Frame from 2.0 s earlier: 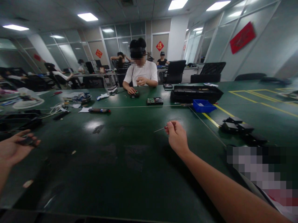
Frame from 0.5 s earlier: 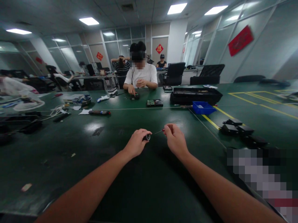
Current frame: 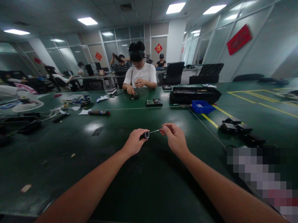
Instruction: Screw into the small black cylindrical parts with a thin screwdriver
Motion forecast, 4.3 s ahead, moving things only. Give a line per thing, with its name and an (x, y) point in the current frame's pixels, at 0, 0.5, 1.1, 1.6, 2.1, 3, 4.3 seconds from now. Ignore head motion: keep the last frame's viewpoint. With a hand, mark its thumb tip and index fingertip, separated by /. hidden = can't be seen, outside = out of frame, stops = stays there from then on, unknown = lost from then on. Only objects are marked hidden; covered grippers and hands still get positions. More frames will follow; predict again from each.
left hand: (147, 139)/(150, 131) (147, 138)/(150, 131) (147, 138)/(150, 131) (147, 139)/(150, 131) (148, 138)/(151, 130) (149, 140)/(153, 132) (154, 139)/(153, 137)

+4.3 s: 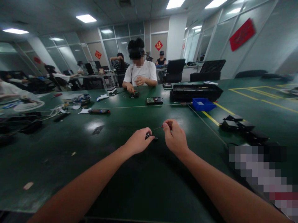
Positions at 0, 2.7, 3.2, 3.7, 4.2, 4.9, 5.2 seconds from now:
black cylindrical part with silver rim: hidden hidden hidden (36, 138) (96, 125) (143, 135) (142, 133)
right hand: (164, 123)/(163, 124) (163, 124)/(162, 125) (163, 124)/(162, 125) (163, 124)/(163, 125) (164, 124)/(162, 125) (158, 127)/(157, 128) (160, 126)/(158, 127)

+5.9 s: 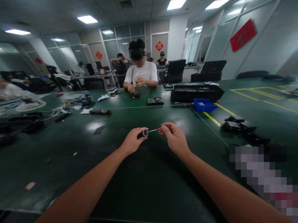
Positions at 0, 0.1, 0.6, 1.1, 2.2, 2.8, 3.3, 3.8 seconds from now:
thin screwdriver: (159, 129) (159, 129) (159, 130) (158, 131) (162, 130) (165, 126) stops
black cylindrical part with silver rim: (143, 133) (143, 133) (143, 133) (144, 134) (147, 134) (144, 130) (152, 136) (150, 135)
left hand: (146, 137)/(148, 129) (146, 137)/(148, 129) (146, 137)/(148, 129) (146, 138)/(149, 129) (148, 135)/(152, 128) (147, 134)/(148, 127) (156, 139)/(157, 135) (155, 138)/(154, 135)
right hand: (162, 126)/(161, 126) (163, 125)/(161, 126) (163, 125)/(161, 127) (160, 128)/(160, 130) (169, 122)/(164, 127) (171, 121)/(169, 123) stops

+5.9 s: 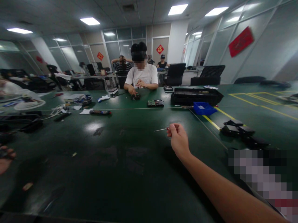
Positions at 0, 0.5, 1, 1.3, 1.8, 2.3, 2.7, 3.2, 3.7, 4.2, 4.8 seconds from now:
thin screwdriver: (166, 129) (166, 129) (166, 128) (166, 128) (166, 129) (163, 131) (160, 132) (160, 131) (159, 132) (160, 134) (162, 132)
black cylindrical part with silver rim: hidden hidden (33, 141) (63, 134) (111, 128) (149, 138) (145, 136) (145, 136) (144, 135) (145, 136) (147, 136)
right hand: (171, 124)/(169, 126) (171, 124)/(169, 126) (171, 124)/(169, 126) (171, 124)/(169, 125) (171, 124)/(169, 126) (167, 126)/(165, 128) (164, 127)/(162, 129) (163, 127)/(162, 129) (160, 129)/(161, 133) (163, 130)/(160, 130) (168, 124)/(166, 129)

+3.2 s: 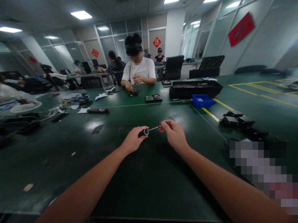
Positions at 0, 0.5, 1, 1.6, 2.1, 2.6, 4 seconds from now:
black cylindrical part with silver rim: (144, 132) (143, 131) (144, 132) (146, 131) (146, 134) (147, 134) (149, 137)
left hand: (146, 136)/(149, 129) (145, 134)/(148, 127) (146, 136)/(149, 129) (147, 135)/(151, 127) (148, 137)/(151, 130) (149, 138)/(151, 130) (152, 139)/(152, 137)
right hand: (162, 122)/(160, 124) (159, 124)/(160, 128) (162, 124)/(158, 125) (167, 119)/(164, 124) stops

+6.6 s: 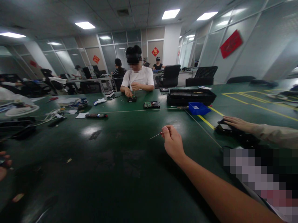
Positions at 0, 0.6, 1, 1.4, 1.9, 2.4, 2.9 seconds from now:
black cylindrical part with silver rim: hidden hidden (28, 146) (97, 130) (142, 139) stops

